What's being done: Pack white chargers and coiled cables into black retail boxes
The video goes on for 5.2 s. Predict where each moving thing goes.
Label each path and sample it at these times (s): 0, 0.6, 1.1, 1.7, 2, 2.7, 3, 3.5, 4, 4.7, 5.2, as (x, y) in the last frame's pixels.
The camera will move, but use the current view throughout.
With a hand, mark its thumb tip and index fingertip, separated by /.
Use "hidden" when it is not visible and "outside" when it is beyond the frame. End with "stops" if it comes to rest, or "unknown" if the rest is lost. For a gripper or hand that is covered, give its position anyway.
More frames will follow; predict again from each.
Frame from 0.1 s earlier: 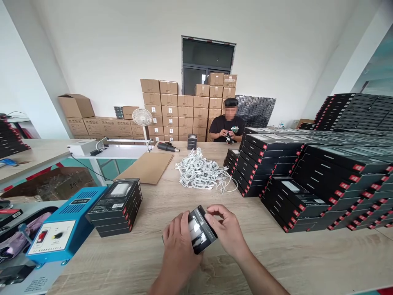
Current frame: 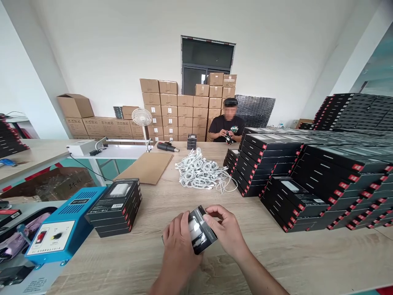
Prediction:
black retail box: (196, 231) (195, 230) (193, 229) (121, 182) (118, 187) (112, 189) stops
black retail box: (297, 193) (297, 193) (297, 193) (297, 193) (297, 193) (297, 193) (295, 192) (196, 224) (180, 209) (174, 216) (174, 214)
left hand: (193, 244)/(190, 214) (195, 245)/(186, 215) (195, 244)/(180, 212) (134, 186)/(121, 178) (123, 199)/(119, 176) (128, 215)/(132, 183) (199, 222)/(205, 211) (194, 206)/(201, 208) unknown
right hand: (206, 215)/(206, 213) (203, 217)/(196, 214) (199, 223)/(195, 207) (203, 229)/(200, 224) (203, 237)/(198, 234) (248, 223)/(247, 210) (297, 206)/(303, 194) (204, 257)/(204, 232) (183, 233)/(186, 213) (195, 216)/(192, 207) (200, 209)/(198, 195)

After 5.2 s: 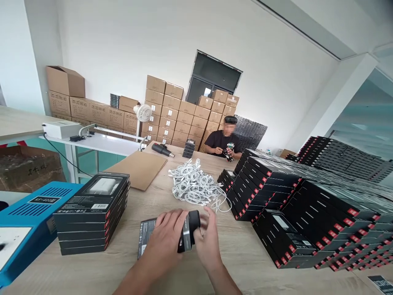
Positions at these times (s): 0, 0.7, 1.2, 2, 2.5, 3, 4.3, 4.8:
black retail box: (168, 234) (151, 235) (141, 238) stops
clear tray with white charger: hidden (205, 206) (194, 245) (188, 261) stops
coiled white cable: hidden hidden hidden (211, 195) (187, 222) (201, 225) (199, 225) (194, 220)
left hand: (174, 248)/(191, 215) (169, 231)/(169, 203) (188, 264)/(202, 240) (184, 221)/(179, 211) (185, 218)/(183, 232) (199, 227)/(199, 238) (194, 222)/(193, 236) (195, 224)/(190, 242)
right hand: (198, 232)/(197, 214) (224, 201)/(222, 204) (199, 216)/(198, 227) (206, 200)/(203, 204) (198, 210)/(195, 206) (209, 211)/(201, 217) (210, 213)/(204, 216) (206, 214)/(199, 213)

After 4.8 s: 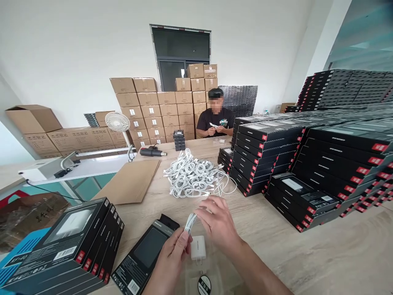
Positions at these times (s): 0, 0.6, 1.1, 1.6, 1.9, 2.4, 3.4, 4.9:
coiled white cable: (190, 224) (186, 228) (182, 224) (183, 228) (179, 228) (178, 232) (176, 231) (167, 232)
left hand: (190, 230)/(191, 249) (185, 227)/(189, 235) (178, 223)/(184, 227) (186, 227)/(188, 235) (183, 228)/(186, 233) (180, 229)/(187, 231) (176, 228)/(172, 212) (164, 229)/(165, 215)
right hand: (202, 212)/(193, 214) (190, 216)/(190, 223) (192, 212)/(194, 209) (191, 214)/(186, 217) (188, 218)/(183, 221) (184, 220)/(184, 217) (189, 223)/(191, 236) (183, 230)/(184, 236)

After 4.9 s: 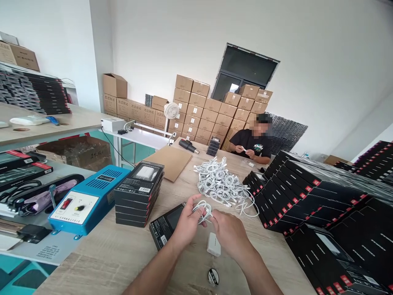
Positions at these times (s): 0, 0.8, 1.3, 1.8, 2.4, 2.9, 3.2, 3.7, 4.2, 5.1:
clear tray with white charger: (214, 257) (214, 257) (214, 257) (214, 257) (214, 257) (219, 242) (227, 232) (223, 228) (223, 226) (214, 228)
coiled white cable: (203, 211) (202, 211) (206, 214) (213, 214) (218, 220) (238, 257) (239, 248) (234, 245) (233, 244) (223, 244)
left hand: (207, 206)/(204, 198) (209, 208)/(210, 209) (211, 212)/(212, 208) (214, 213)/(213, 218) (219, 215)/(215, 223) (214, 247)/(209, 250) (229, 233)/(222, 230) (235, 241)/(229, 231) (234, 235)/(223, 224) (227, 237)/(226, 222)
right hand: (214, 216)/(212, 222) (211, 213)/(209, 217) (219, 197)/(219, 200) (217, 204)/(213, 215) (223, 212)/(218, 218) (248, 249)/(242, 253) (248, 239)/(242, 239) (242, 237)/(237, 232) (248, 237)/(240, 225) (224, 243)/(221, 228)

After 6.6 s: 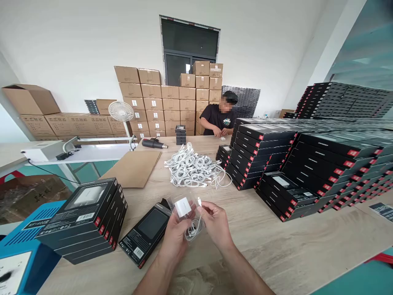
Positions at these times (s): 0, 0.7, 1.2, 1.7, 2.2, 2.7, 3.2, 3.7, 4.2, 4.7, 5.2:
black retail box: (146, 233) (146, 233) (146, 233) (146, 233) (146, 233) (146, 233) (146, 233) (146, 233) (146, 233) (157, 233) (178, 228)
clear tray with white charger: (187, 217) (180, 215) (183, 217) (182, 217) (184, 220) (184, 222) (182, 221) (188, 216) (190, 218) (203, 202) (206, 194)
coiled white cable: (193, 229) (186, 227) (189, 231) (187, 231) (189, 235) (188, 236) (185, 234) (192, 228) (192, 233) (199, 210) (197, 201)
left hand: (193, 221)/(190, 203) (186, 215)/(183, 200) (187, 219)/(183, 199) (186, 219)/(185, 202) (187, 221)/(186, 204) (186, 222)/(185, 205) (183, 225)/(179, 201) (189, 218)/(185, 201) (193, 226)/(190, 202) (170, 227)/(166, 205) (186, 229)/(185, 194)
right hand: (198, 208)/(195, 208) (191, 204)/(192, 196) (193, 207)/(188, 197) (194, 206)/(187, 201) (194, 211)/(187, 207) (198, 219)/(188, 205) (194, 220)/(187, 205) (196, 221)/(193, 211) (202, 209)/(202, 196) (215, 194)/(218, 190) (219, 196)/(225, 191)

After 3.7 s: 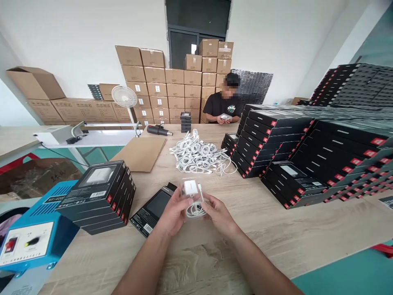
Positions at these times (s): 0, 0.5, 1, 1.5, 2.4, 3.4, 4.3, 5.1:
black retail box: (153, 210) (153, 210) (162, 212) (181, 208) (194, 207) (200, 201) (202, 204) (201, 209)
clear tray with white charger: (193, 197) (195, 200) (207, 186) (211, 178) (211, 177) (200, 200) (201, 202) (199, 206)
coiled white cable: (196, 209) (197, 213) (203, 193) (203, 184) (203, 190) hidden hidden hidden
left hand: (195, 199)/(190, 184) (198, 207)/(195, 185) (176, 207)/(172, 187) (192, 209)/(190, 177) (196, 212)/(193, 173) (190, 196)/(185, 182) (193, 190)/(198, 189) (192, 191)/(196, 188)
right hand: (201, 202)/(198, 194) (207, 192)/(207, 180) (220, 179)/(223, 176) (224, 181)/(230, 177) (234, 184)/(228, 173) (218, 176)/(216, 175) (211, 190)/(208, 191) (209, 192)/(205, 190)

